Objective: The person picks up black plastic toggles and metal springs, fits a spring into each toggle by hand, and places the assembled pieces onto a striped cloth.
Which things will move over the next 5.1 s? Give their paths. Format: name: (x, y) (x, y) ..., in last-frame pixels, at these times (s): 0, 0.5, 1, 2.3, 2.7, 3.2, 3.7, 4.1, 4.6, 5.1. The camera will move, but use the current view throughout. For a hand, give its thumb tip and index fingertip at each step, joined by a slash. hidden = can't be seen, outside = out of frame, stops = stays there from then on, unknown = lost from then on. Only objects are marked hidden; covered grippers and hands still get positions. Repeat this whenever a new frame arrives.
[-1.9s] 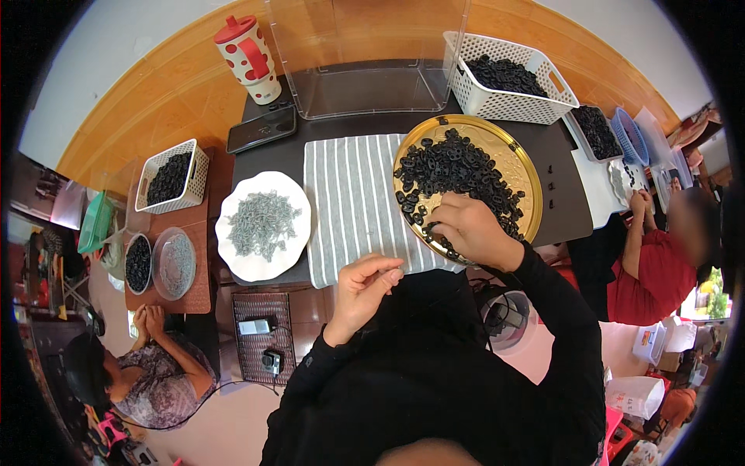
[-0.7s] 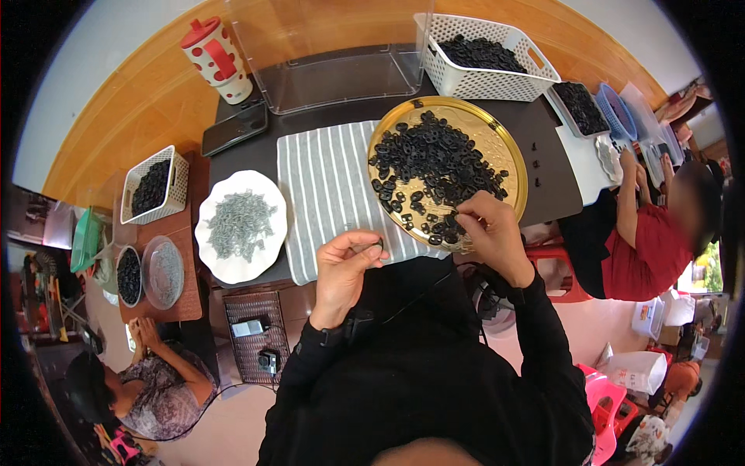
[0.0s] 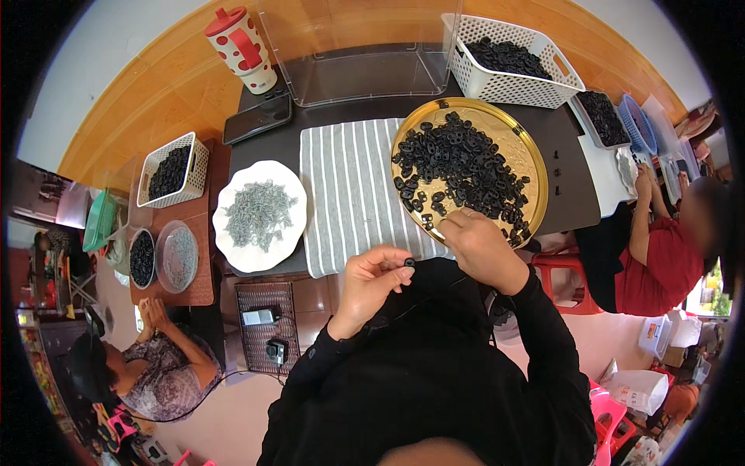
black oval plastic toggle cap: (409, 262) (357, 246) (348, 246) (367, 216) stops
black plastic toggle body: hidden hidden hidden hidden hidden hidden (443, 216) (414, 239) stops
small metal spring: hidden hidden hidden hidden hidden hidden (464, 224) (423, 232) (415, 236) (412, 240)
left hand: (409, 270)/(411, 256) (359, 254)/(356, 233) (347, 254)/(344, 235) (418, 218)/(424, 209) (421, 217)/(424, 216) (431, 220)/(435, 215) (435, 224)/(442, 209) (408, 242)/(414, 229) stops
right hand: (456, 240)/(452, 236) (422, 240)/(420, 234) (362, 242)/(363, 233) (473, 230)/(475, 223) (473, 232)/(474, 223) (475, 231)/(478, 222) (468, 235)/(470, 225) (429, 238)/(431, 228) (423, 240)/(425, 230) (420, 238)/(419, 229)

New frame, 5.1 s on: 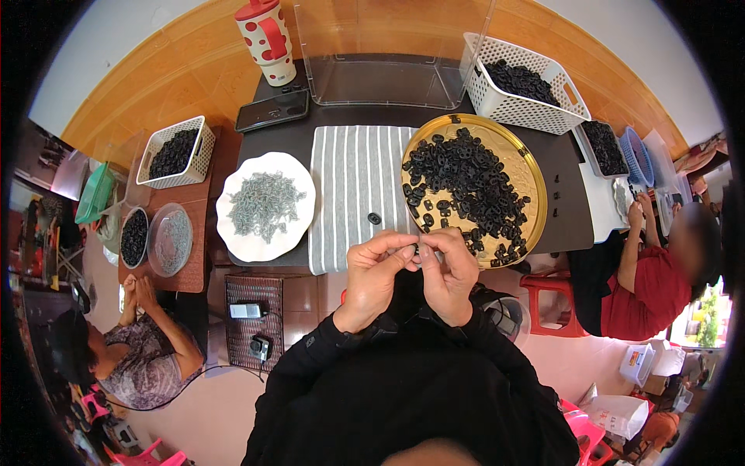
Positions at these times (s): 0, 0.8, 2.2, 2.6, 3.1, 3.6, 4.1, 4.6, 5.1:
black plastic toggle body: (417, 248) (406, 261) (407, 263) (399, 262) (401, 260) (400, 259) (407, 259) (416, 255) (415, 256)
left hand: (410, 251)/(416, 237) (399, 263)/(406, 249) (398, 263)/(405, 247) (393, 262)/(399, 247) (394, 261)/(400, 248) (392, 260)/(397, 246) (400, 259)/(405, 244) (408, 264)/(416, 241) (408, 261)/(412, 242)
right hand: (424, 245)/(425, 236) (439, 257)/(442, 245) (485, 244)/(482, 233) (468, 254)/(463, 244) (458, 252)/(461, 248) (472, 233)/(470, 229) (449, 236)/(449, 231) (428, 248)/(423, 242) (423, 251)/(418, 248)

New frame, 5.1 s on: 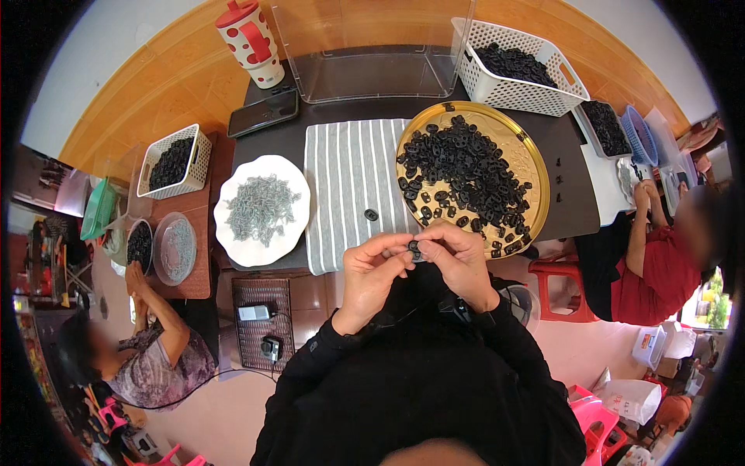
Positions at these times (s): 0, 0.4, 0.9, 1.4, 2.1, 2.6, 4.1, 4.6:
black oval plastic toggle cap: (414, 246) (417, 244) (422, 255) (425, 260) hidden hidden hidden hidden
black plastic toggle body: hidden hidden hidden hidden hidden hidden (432, 260) (429, 276)
left hand: (407, 256)/(410, 236) (409, 253)/(411, 233) (414, 262)/(417, 244) (417, 265)/(422, 250) (392, 249)/(394, 227) (367, 230)/(373, 215) (423, 259)/(428, 246) (424, 274)/(432, 264)
right hand: (422, 245)/(417, 242) (420, 257)/(420, 233) (424, 261)/(425, 242) (423, 265)/(431, 248) (552, 72)/(542, 65) (469, 228)/(466, 223) (444, 255)/(444, 250) (439, 276)/(439, 274)

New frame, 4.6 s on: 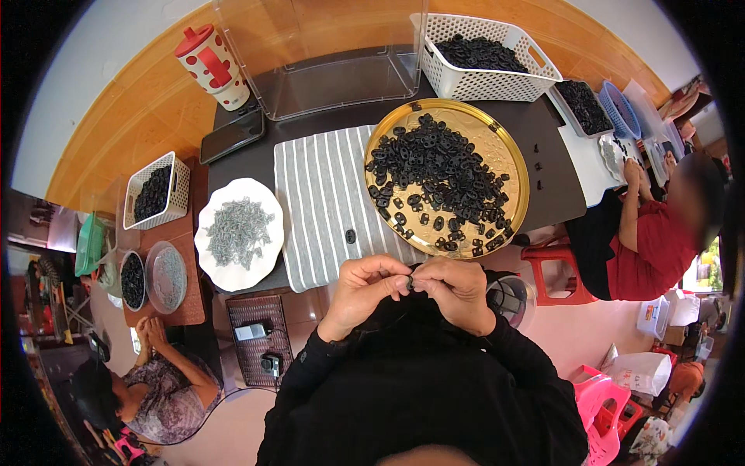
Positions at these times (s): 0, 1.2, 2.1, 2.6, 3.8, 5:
black oval plastic toggle cap: (350, 236) (350, 236) (350, 236) (350, 236) (362, 251) (360, 259)
black plastic toggle body: (410, 283) (403, 261) (396, 259) (379, 264) (359, 263) (362, 260)
small metal spring: hidden (399, 251) (395, 254) (376, 262) hidden hidden
left hand: (404, 281)/(411, 271) (397, 266)/(399, 244) (390, 263)/(390, 246) (374, 270)/(372, 250) (357, 271)/(354, 247) (359, 269)/(354, 246)
right hand: (420, 282)/(419, 280) (411, 248)/(406, 238) (403, 256)/(398, 244) (393, 258)/(386, 248) (372, 246)/(364, 242) (367, 269)/(358, 248)

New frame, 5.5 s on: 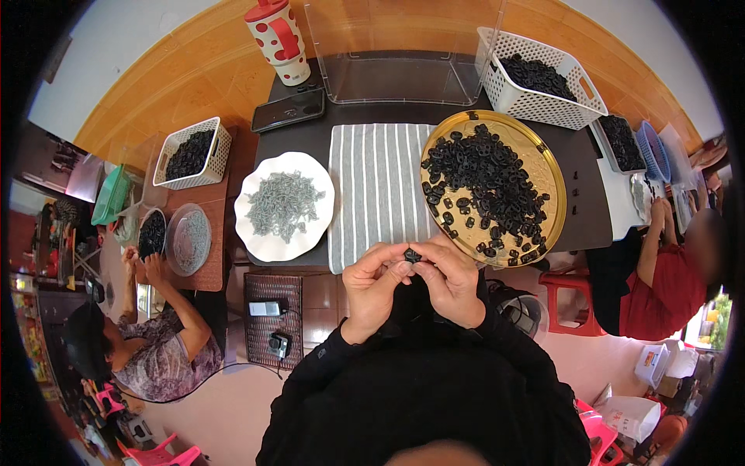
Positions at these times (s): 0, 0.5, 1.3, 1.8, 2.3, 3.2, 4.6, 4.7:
black oval plastic toggle cap: hidden hidden hidden hidden (418, 250) hidden (405, 228) (405, 228)
left hand: (407, 265)/(406, 244) (416, 266)/(416, 244) (407, 257)/(409, 239) (430, 260)/(434, 241) (414, 250)/(424, 241) (418, 239)/(424, 226) (419, 250)/(421, 241) (419, 252)/(423, 242)
right hand: (417, 262)/(414, 244) (430, 261)/(427, 247) (468, 210)/(467, 201) (465, 240)/(460, 231) (479, 235)/(475, 232) (472, 231)/(474, 225) (520, 243)/(518, 234) (522, 241)/(517, 232)

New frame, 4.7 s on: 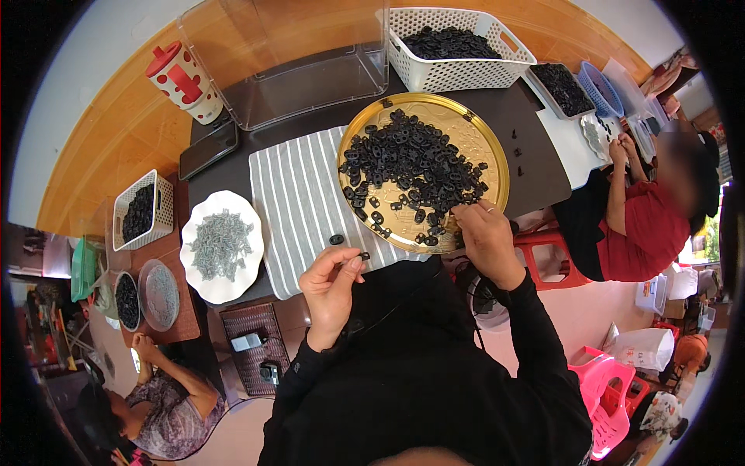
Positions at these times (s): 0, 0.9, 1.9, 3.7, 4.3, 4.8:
black plastic toggle body: (364, 256) (373, 260) (374, 259) (390, 281) (387, 277) (384, 269)
right hand: (466, 220)/(458, 212) (468, 219)/(459, 208) (445, 223)/(441, 211) (407, 271)/(397, 273) (401, 268)/(389, 269) (399, 266)/(389, 258)

